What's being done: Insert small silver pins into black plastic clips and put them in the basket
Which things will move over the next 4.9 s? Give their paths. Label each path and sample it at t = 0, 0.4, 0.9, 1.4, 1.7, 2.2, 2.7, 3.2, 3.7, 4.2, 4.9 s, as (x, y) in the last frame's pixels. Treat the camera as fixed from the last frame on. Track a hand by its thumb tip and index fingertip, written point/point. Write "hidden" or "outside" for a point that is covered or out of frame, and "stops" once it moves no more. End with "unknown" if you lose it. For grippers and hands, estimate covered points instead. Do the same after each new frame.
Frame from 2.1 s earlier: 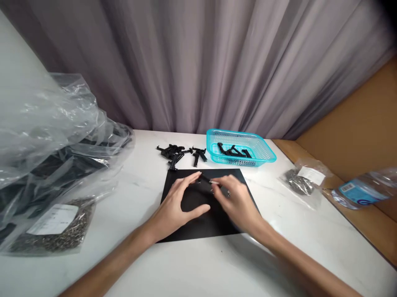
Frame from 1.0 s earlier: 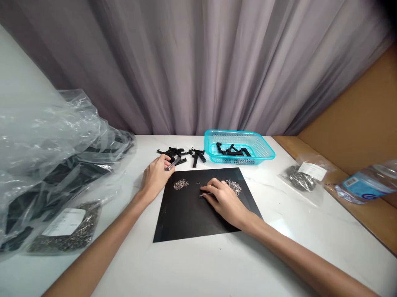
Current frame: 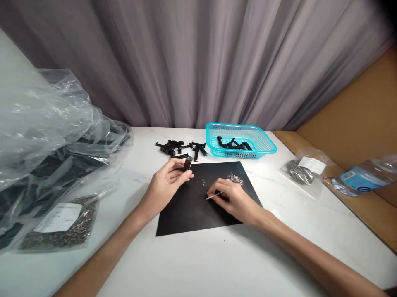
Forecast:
black plastic clip: (187, 164) (197, 175) (206, 189) (208, 191) (208, 191) (208, 193) (208, 194) (207, 195) (212, 200) (215, 202) (211, 196)
thin metal tool with a white tip: (214, 196) (216, 199) (225, 188) (220, 191) (221, 195) (222, 195) (225, 205) (224, 216) (221, 205) (222, 200) (224, 194)
left hand: (194, 171)/(189, 166) (202, 181)/(196, 171) (209, 201)/(210, 173) (210, 204)/(210, 176) (207, 201)/(210, 175) (207, 201)/(211, 176) (206, 201)/(211, 178) (208, 203)/(213, 180) (211, 208)/(219, 185) (213, 210)/(220, 185) (209, 205)/(213, 179)
right hand: (213, 194)/(210, 198) (217, 198)/(210, 201) (220, 187)/(221, 189) (218, 193)/(217, 194) (216, 199)/(216, 201) (219, 197)/(215, 200) (219, 204)/(214, 199) (221, 208)/(211, 203) (219, 217)/(211, 208) (220, 218)/(227, 198) (216, 212)/(219, 199)

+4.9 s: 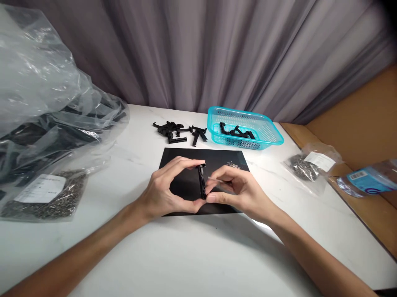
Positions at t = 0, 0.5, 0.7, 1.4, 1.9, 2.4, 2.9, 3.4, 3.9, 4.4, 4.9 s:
black plastic clip: (202, 181) (202, 183) (205, 187) (202, 183) (195, 169) (195, 169) (202, 179) (204, 181) (205, 183) (206, 188) (207, 193)
thin metal tool with a white tip: (217, 181) hidden hidden hidden (222, 186) (220, 210) (219, 189) (217, 190) (215, 196) (223, 191) (232, 185)
left hand: (201, 192)/(207, 164) (204, 195)/(207, 165) (205, 197)/(211, 169) (203, 194)/(206, 167) (200, 184)/(195, 155) (199, 182)/(196, 156) (202, 191)/(207, 164) (202, 193)/(213, 163) (204, 194)/(213, 165) (205, 197)/(216, 170) (208, 200)/(219, 175)
right hand: (207, 200)/(211, 186) (209, 199)/(209, 203) (210, 204)/(211, 207) (210, 197)/(209, 198) (220, 191)/(215, 193) (217, 217)/(206, 197) (219, 189)/(210, 190) (214, 192)/(211, 193) (215, 199)/(207, 200) (209, 206)/(212, 200) (209, 211)/(212, 206)

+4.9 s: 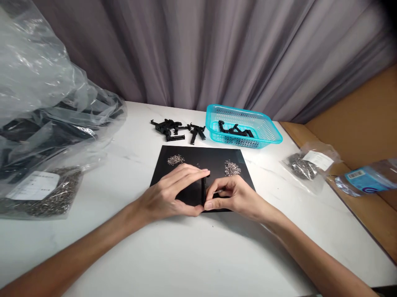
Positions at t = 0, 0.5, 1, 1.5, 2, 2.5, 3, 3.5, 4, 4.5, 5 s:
black plastic clip: (203, 191) (201, 184) (201, 182) (202, 182) (186, 160) (191, 165) (203, 183) (205, 186) (207, 189) (210, 189) (211, 194)
thin metal tool with a white tip: (229, 184) (238, 179) (223, 187) (226, 186) (234, 180) (243, 177) (238, 185) (233, 186) (237, 188) (240, 187) (231, 194)
left hand: (204, 199)/(215, 173) (203, 198)/(204, 167) (201, 197)/(204, 166) (200, 197)/(204, 168) (196, 172)/(188, 150) (199, 179)/(193, 154) (206, 202)/(206, 166) (208, 205)/(207, 170) (208, 206)/(210, 172) (211, 208)/(213, 174) (213, 210)/(212, 176)
right hand: (204, 209)/(209, 204) (235, 171)/(221, 188) (217, 189)/(215, 195) (223, 183)/(216, 192) (230, 182)/(218, 175) (237, 169)/(232, 172) (222, 185)/(221, 185) (218, 187)/(216, 189) (221, 180)/(220, 183) (219, 175)/(219, 175) (213, 180)/(213, 180)

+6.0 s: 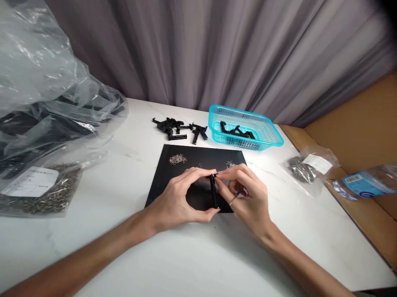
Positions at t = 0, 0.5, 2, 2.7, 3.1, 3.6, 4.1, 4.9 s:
black plastic clip: (214, 191) (215, 193) (213, 193) (214, 197) (216, 199) (214, 198) stops
thin metal tool with a white tip: (234, 197) (234, 198) (262, 176) (256, 176) (253, 175) (247, 182) (236, 182) (254, 172)
left hand: (213, 207)/(218, 175) (214, 208)/(219, 175) (211, 211)/(217, 176) (210, 210)/(217, 180) (212, 216)/(222, 182) (212, 215)/(221, 178) (212, 214)/(220, 182) (211, 215)/(216, 184)
right hand: (222, 181)/(219, 184) (224, 180)/(220, 184) (256, 166)/(234, 167) (219, 185)/(216, 180) (251, 170)/(234, 172) (247, 174)/(238, 190) (232, 184)/(226, 188) (255, 165)/(242, 180)

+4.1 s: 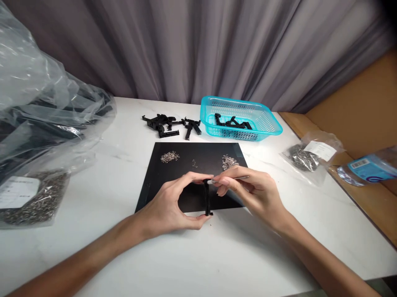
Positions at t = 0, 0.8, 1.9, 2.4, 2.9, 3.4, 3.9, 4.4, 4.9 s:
black plastic clip: (207, 197) (205, 197) (206, 157) (228, 119) hidden hidden hidden hidden hidden
black plastic clip: (188, 131) (188, 131) (188, 131) (188, 131) (184, 135) (178, 163) (178, 157) (184, 165) (189, 170)
thin metal tool with a white tip: (228, 179) (247, 166) (223, 168) (214, 175) (206, 183) (198, 190) (204, 184) (206, 181) (210, 177)
left hand: (206, 214)/(212, 179) (205, 214)/(210, 181) (198, 190)/(195, 153) (177, 165)/(180, 157) (172, 160)/(175, 161) (182, 159)/(176, 158) (187, 166)/(183, 146) (190, 177)/(187, 149) (190, 182)/(193, 153)
right hand: (223, 182)/(217, 187) (247, 159)/(235, 176) (213, 162)/(213, 162) (235, 117)/(231, 121) (191, 137)/(193, 139) (185, 181)/(186, 172) (200, 175)/(198, 175) (204, 185)/(197, 179) (206, 176)/(197, 178)

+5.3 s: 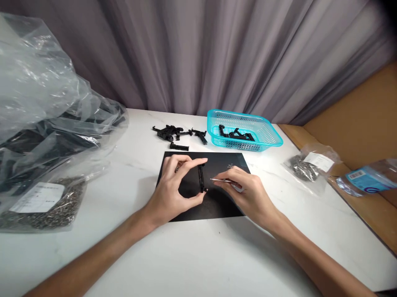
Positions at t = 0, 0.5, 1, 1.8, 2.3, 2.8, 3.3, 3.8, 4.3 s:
black plastic clip: (202, 178) (203, 183) (204, 187) (205, 185) (203, 180) (204, 183) (209, 189) (207, 189) (205, 186)
thin metal tool with a white tip: (222, 181) (215, 193) (215, 198) (218, 193) (225, 184) (214, 196) (219, 198) (225, 193) (230, 188)
left hand: (200, 186)/(206, 161) (204, 189)/(212, 166) (206, 191)/(213, 170) (204, 190)/(213, 170) (204, 188)/(208, 164) (203, 190)/(210, 167) (207, 196)/(216, 173) (207, 197)/(214, 173) (209, 200)/(210, 173)
right hand: (218, 182)/(214, 184) (210, 193)/(207, 195) (213, 201)/(208, 200) (210, 199)/(210, 199) (224, 183)/(217, 187) (217, 193)/(211, 198) (212, 202)/(215, 202) (211, 201)/(213, 200) (221, 187)/(221, 200)

